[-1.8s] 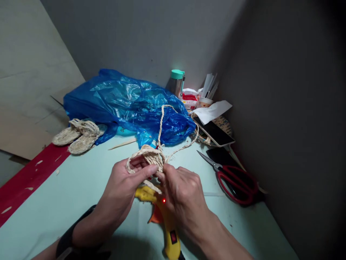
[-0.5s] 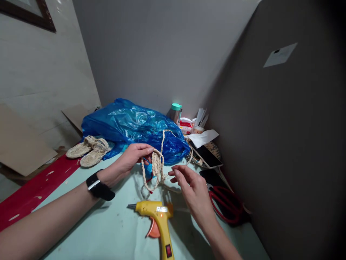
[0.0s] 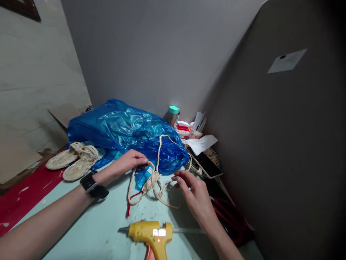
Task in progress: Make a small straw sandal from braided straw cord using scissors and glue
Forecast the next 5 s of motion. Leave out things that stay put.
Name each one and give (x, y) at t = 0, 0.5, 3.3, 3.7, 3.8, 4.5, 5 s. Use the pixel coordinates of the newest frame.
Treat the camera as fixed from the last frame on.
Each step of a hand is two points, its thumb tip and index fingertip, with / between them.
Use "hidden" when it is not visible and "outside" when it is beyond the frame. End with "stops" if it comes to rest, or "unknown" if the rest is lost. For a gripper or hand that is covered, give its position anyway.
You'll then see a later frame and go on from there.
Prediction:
blue plastic bag: (125, 134) (125, 134) (124, 134) (122, 131) (123, 129) (124, 129) (122, 127)
left hand: (151, 163)/(148, 169) (152, 157)/(151, 158) (146, 131)/(145, 126) (147, 126)/(147, 122) (147, 123)/(147, 119) (141, 117)/(139, 115) (143, 115)/(144, 117)
right hand: (177, 175)/(173, 176) (180, 189)/(178, 199) unknown

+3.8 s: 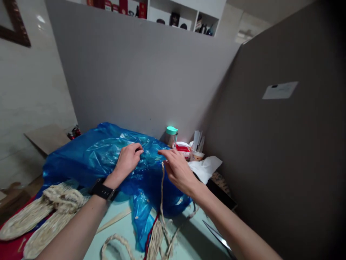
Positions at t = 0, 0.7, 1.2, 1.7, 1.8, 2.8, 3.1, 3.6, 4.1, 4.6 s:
left hand: (145, 151)/(144, 145) (138, 144)/(135, 141) (141, 143)/(141, 145) (155, 162)/(156, 151) (150, 163)/(151, 155) (146, 159)/(150, 156) (146, 158)/(149, 155) (148, 156)/(147, 151) (149, 158)/(152, 148) (151, 160)/(153, 159)
right hand: (165, 162)/(156, 155) (164, 177)/(162, 176) (162, 173)/(160, 170) (159, 162)/(161, 156) (159, 162)/(160, 156) unknown

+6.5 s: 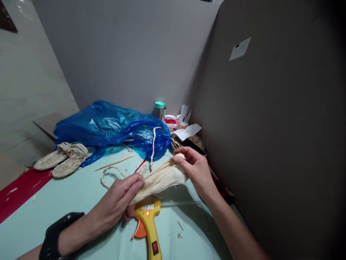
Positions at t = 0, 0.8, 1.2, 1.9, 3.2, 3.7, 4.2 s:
narrow corn husk strip: (158, 177) (127, 194) (120, 199) (104, 185) (93, 229) (129, 197) (129, 197)
wide corn husk piece: (165, 182) (132, 189) (130, 198) (196, 159) hidden (180, 174) (180, 174)
left hand: (142, 180)/(142, 195) (138, 172)/(143, 166) (132, 171)/(131, 170) (112, 154)/(113, 156) (126, 180)/(122, 191) (132, 190)/(130, 209) (131, 195)/(133, 218)
right hand: (172, 156)/(174, 154) (139, 176)/(142, 177) (135, 193)/(127, 200) (203, 162)/(202, 165) (156, 179)/(155, 163) (137, 175)/(143, 195) (133, 185)/(128, 190)

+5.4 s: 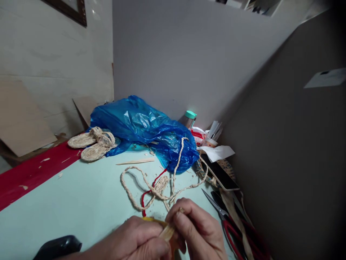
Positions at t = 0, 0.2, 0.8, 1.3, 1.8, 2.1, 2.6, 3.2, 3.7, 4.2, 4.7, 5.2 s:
narrow corn husk strip: (167, 233) (167, 227) (169, 207) (168, 219) (177, 209) (183, 201) (128, 230) (147, 229) (114, 208) (100, 205) (100, 208) (93, 210)
yellow hot glue gun: (174, 242) (174, 242) (174, 242) (174, 242) (174, 242) (174, 242) (174, 242) (174, 242) (174, 242) (174, 242) (166, 247) (211, 259)
left hand: (163, 236)/outside outside (167, 216)/(156, 241) (161, 237)/outside (165, 226)/outside (144, 224)/outside (171, 195)/(166, 191) (170, 196)/(163, 196) (141, 172)/(139, 164) (136, 172)/(132, 166) (144, 179)/(147, 174) (141, 177)/(141, 176)
right hand: (174, 210)/(171, 231) (180, 204)/(177, 218) (195, 188)/(190, 195) (213, 184)/(210, 191) (232, 176)/(228, 181) (263, 172)/(257, 176) (178, 166)/(179, 183) (166, 183)/(166, 187) (202, 172)/(196, 169) (194, 192)/(189, 194) outside/(168, 228) outside/(215, 254)

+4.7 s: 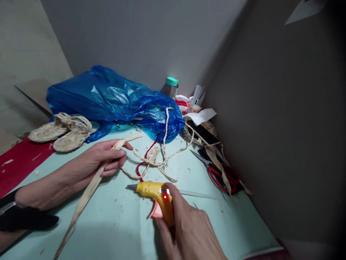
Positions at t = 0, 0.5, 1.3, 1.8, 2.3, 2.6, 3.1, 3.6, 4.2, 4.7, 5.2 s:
woven straw sole with braided cord: (152, 155) (152, 155) (154, 157) (144, 159) (135, 159) (124, 147) (120, 143) (129, 141) stops
narrow corn husk strip: (90, 189) (85, 193) (137, 155) (132, 159) (127, 154) (124, 159) (114, 171) (96, 195) (123, 176) (129, 177) (133, 183)
yellow hot glue gun: (163, 199) (199, 194) (205, 168) stops
red string: (145, 155) (145, 155) (145, 155) (145, 155) (145, 155) (145, 155) (130, 159) (148, 148) (153, 150) (171, 148) (173, 152)
left hand: (131, 154)/(134, 148) (128, 153)/(129, 152) (140, 160)/(139, 163) (133, 168)/(139, 164) (123, 162)/(135, 148) unknown
right hand: (160, 219)/(164, 186) (198, 213)/(202, 191) (203, 169)/(205, 169) (157, 168)/(154, 161) (164, 164)/(163, 168) (171, 145)/(170, 147) (135, 161)/(137, 155) (142, 174)/(137, 168) (157, 168)/(152, 170) (181, 155)/(180, 160) (176, 158)/(173, 164)

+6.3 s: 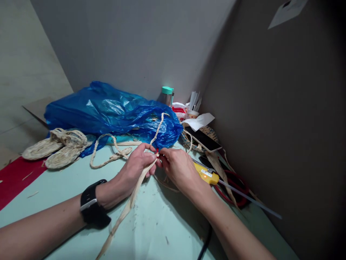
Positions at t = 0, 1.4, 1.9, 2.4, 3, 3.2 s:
narrow corn husk strip: (133, 196) (126, 208) (127, 206) (125, 208) (119, 216) (115, 215)
red string: (158, 152) (152, 154) (153, 152) (155, 162) (148, 153) (137, 154)
left hand: (158, 157)/(158, 155) (160, 160)/(156, 163) (159, 160)/(156, 163) (158, 165)/(157, 168) (154, 164)/(154, 167) (153, 161)/(150, 161)
right hand: (163, 157)/(161, 160) (159, 169)/(156, 181) (157, 168)/(157, 179) (167, 175)/(169, 184) (154, 160)/(153, 165) (148, 153)/(148, 158)

